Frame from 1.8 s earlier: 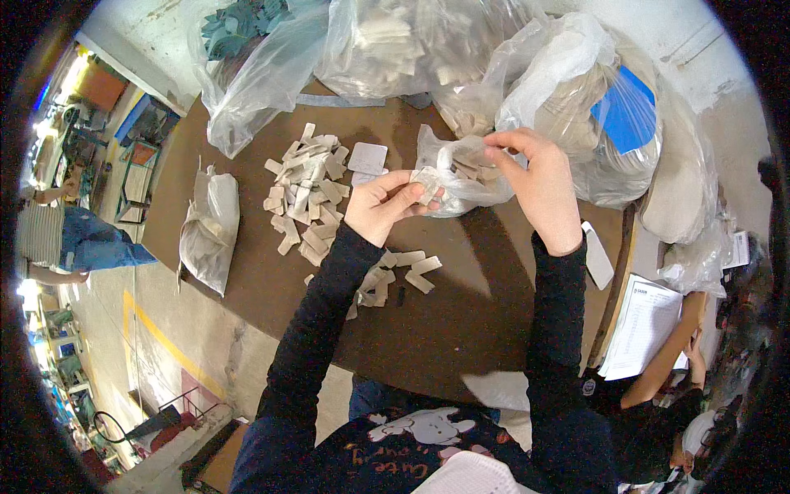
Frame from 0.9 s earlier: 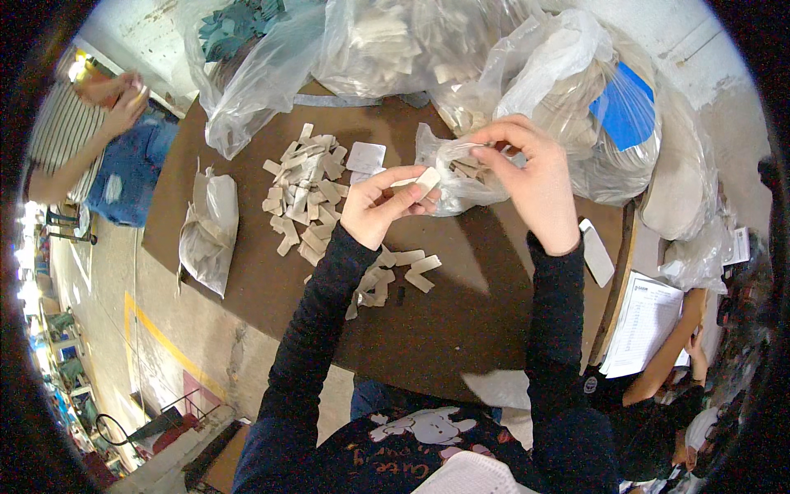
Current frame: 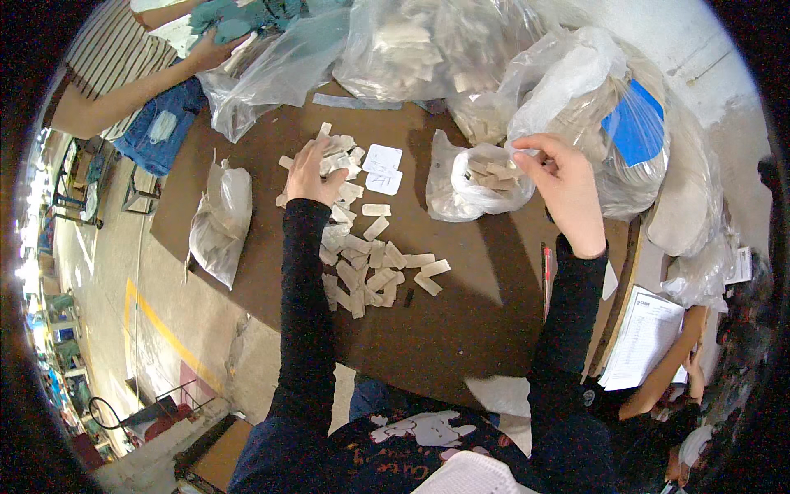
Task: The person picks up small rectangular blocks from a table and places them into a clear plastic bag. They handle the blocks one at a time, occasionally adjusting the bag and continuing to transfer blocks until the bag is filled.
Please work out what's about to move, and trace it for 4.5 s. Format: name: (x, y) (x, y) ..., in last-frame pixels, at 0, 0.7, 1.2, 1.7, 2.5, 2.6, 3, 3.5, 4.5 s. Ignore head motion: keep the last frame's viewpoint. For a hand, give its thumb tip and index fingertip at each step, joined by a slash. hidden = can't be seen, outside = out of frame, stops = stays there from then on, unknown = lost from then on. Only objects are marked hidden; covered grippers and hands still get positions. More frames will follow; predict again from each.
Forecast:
handful of beige rectangular blocks: hidden (319, 143) (388, 186) (400, 201) (412, 186) (411, 186) (417, 184) (419, 187) (432, 189)
small beige rectangular block: hidden hidden hidden hidden (433, 164) (430, 161) (492, 161) hidden hidden
left hand: (340, 168)/(328, 138) (323, 147)/(312, 131) (386, 197)/(387, 166) (417, 216)/(420, 191) (430, 194)/(425, 174) (435, 195)/(426, 172) (436, 196)/(429, 177) (436, 199)/(428, 177) (425, 182)/(436, 167)
right hand: (522, 159)/(520, 147) (525, 177)/(523, 165) (529, 160)/(527, 142) (424, 202)/(422, 190) (444, 179)/(444, 174) (440, 177)/(442, 171) (514, 170)/(513, 163) (498, 191)/(499, 169) (456, 190)/(463, 185)

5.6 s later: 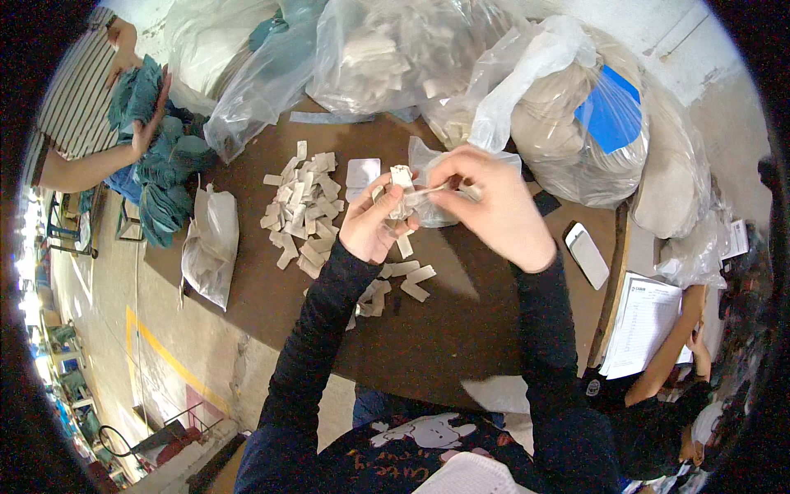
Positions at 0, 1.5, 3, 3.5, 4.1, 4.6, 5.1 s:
handful of beige rectangular blocks: hidden hidden hidden hidden (290, 180) (386, 198) (412, 201)
small beige rectangular block: hidden hidden (415, 200) (449, 177) hidden hidden hidden
left hand: (391, 186)/(403, 171) (406, 185)/(425, 169) (413, 215)/(410, 151) (383, 185)/(397, 160) (288, 182)/(283, 164) (376, 198)/(385, 173) (418, 199)/(419, 174)
right hand: (439, 193)/(441, 184) (479, 164)/(482, 146) (480, 164)/(480, 152) (464, 170)/(465, 163) (492, 160)/(490, 144) (417, 186)/(415, 167) (465, 157)/(459, 150)

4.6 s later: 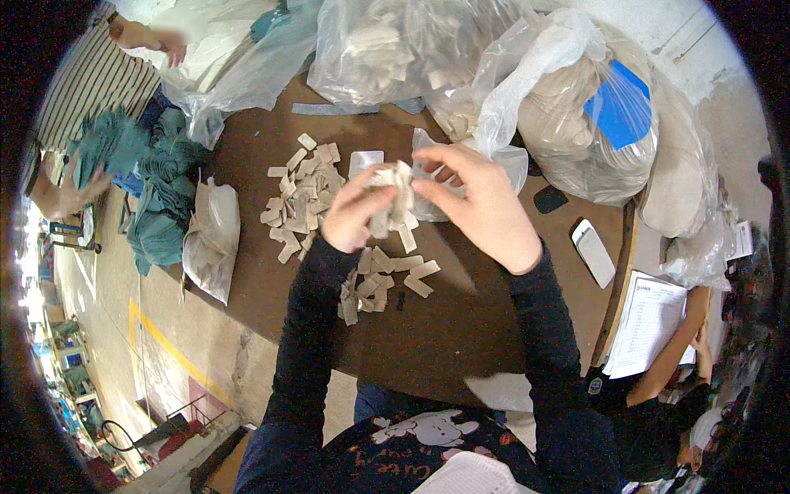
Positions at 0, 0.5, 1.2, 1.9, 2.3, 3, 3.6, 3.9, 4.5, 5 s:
small clear plastic bag: (467, 173) (467, 173) (467, 173) (467, 173) (467, 173) (467, 173) (478, 173) (510, 156) (501, 161) (501, 161)
handful of beige rectangular blocks: (393, 195) (419, 199) (415, 205) (411, 199) (418, 202) (413, 202) (418, 185) (430, 173) (438, 197) (449, 201)
left hand: (383, 195)/(392, 169) (426, 197)/(427, 171) (416, 186)/(422, 182) (416, 189)/(420, 170) (424, 195)/(421, 177) (420, 190)/(427, 176) (432, 182)/(438, 160) (446, 167)/(451, 140) (452, 200)/(436, 138) (466, 207)/(463, 168)
right hand: (424, 184)/(423, 165) (474, 155)/(468, 148) (441, 184)/(449, 186) (495, 151)/(498, 150) (487, 160)/(489, 149) (481, 171)/(478, 161) (524, 163)/(516, 146) (562, 163)/(555, 135) (466, 185)/(472, 172) (490, 179)/(491, 170)

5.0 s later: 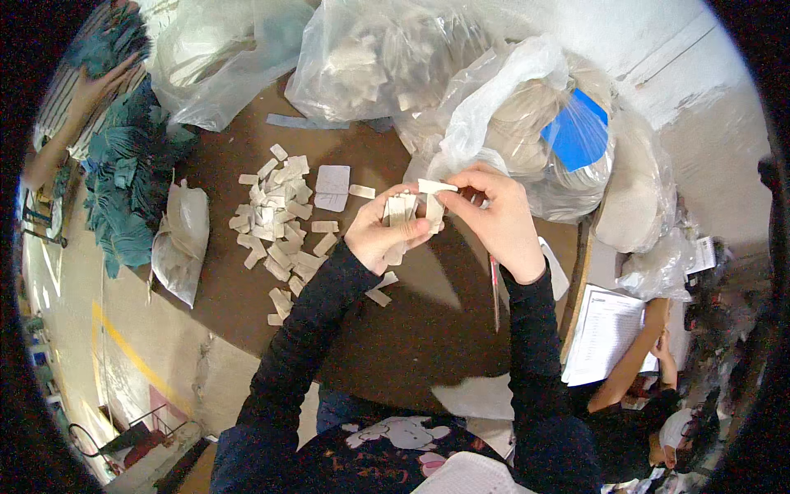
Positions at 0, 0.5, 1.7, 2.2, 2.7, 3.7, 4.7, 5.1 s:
handful of beige rectangular blocks: (406, 217) (411, 232) (416, 224) (419, 223) (407, 222) (398, 239) (402, 225) (428, 226)
small beige rectangular block: (436, 186) (491, 169) hidden hidden hidden hidden hidden hidden
left hand: (423, 223)/(422, 187) (427, 226)/(435, 209) (425, 219)/(438, 227) (429, 221)/(442, 224) (411, 209)/(423, 184) (399, 212)/(413, 178) (395, 200)/(418, 180) (428, 224)/(427, 220)
right hand: (446, 197)/(447, 189) (495, 182)/(498, 175) (448, 213)/(445, 207) (489, 186)/(494, 178) (484, 190)/(491, 179) (420, 256)/(413, 219) (496, 186)/(500, 176) (444, 222)/(442, 217)

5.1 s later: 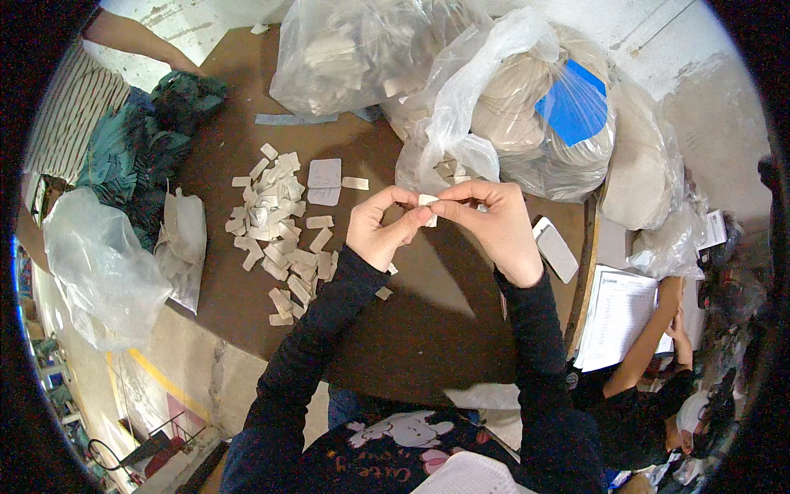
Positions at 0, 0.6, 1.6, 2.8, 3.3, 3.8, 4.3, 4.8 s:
small clear plastic bag: (447, 168) (447, 168) (447, 168) (430, 171) (430, 198) (437, 197) (449, 204) (449, 204)
handful of beige rectangular blocks: (423, 212) (396, 193) (407, 230) hidden hidden hidden hidden hidden
handful of beige rectangular blocks: hidden hidden hidden hidden (275, 175) (240, 173) (390, 200) (409, 244)
left hand: (423, 211)/(422, 206) (386, 184)/(393, 187) (400, 199)/(409, 161) (320, 217)/(292, 165) (293, 187)/(280, 160) (252, 169)/(246, 152) (402, 213)/(409, 176) (423, 249)/(442, 230)
right hand: (439, 207)/(437, 202) (465, 173)/(464, 168) (426, 227)/(420, 217) (466, 209)/(469, 191) (489, 186)/(487, 175) (496, 199)/(496, 171) (452, 227)/(452, 193) (446, 227)/(436, 212)

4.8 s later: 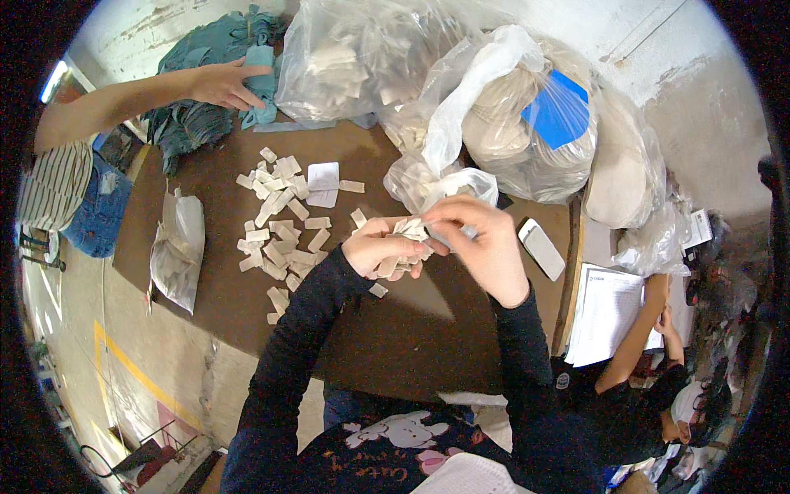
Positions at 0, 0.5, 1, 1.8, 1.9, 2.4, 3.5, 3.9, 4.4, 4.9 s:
handful of beige rectangular blocks: (405, 243) (412, 259) (396, 259) (409, 241) (405, 231) (401, 225) (412, 247) (409, 236) (414, 247) (409, 240)
small beige rectangular block: hidden (421, 233) (460, 204) hidden hidden hidden hidden hidden hidden hidden
small beige rectangular block: hidden hidden hidden hidden hidden hidden (421, 227) (468, 201) hidden hidden
left hand: (418, 247)/(436, 230) (431, 265)/(448, 250) (405, 268)/(444, 252) (429, 242)/(425, 191) (419, 224)/(416, 189) (414, 216)/(417, 193) (427, 244)/(435, 195) (421, 227)/(428, 201) (430, 247)/(428, 205) (423, 226)/(422, 192)
right hand: (441, 226)/(432, 211) (448, 223)/(445, 214) (475, 203)/(476, 193) (465, 216)/(461, 206) (456, 217)/(451, 207) (465, 204)/(461, 207) (441, 228)/(439, 216) (484, 204)/(485, 200) (440, 230)/(440, 216) (470, 215)/(474, 196)

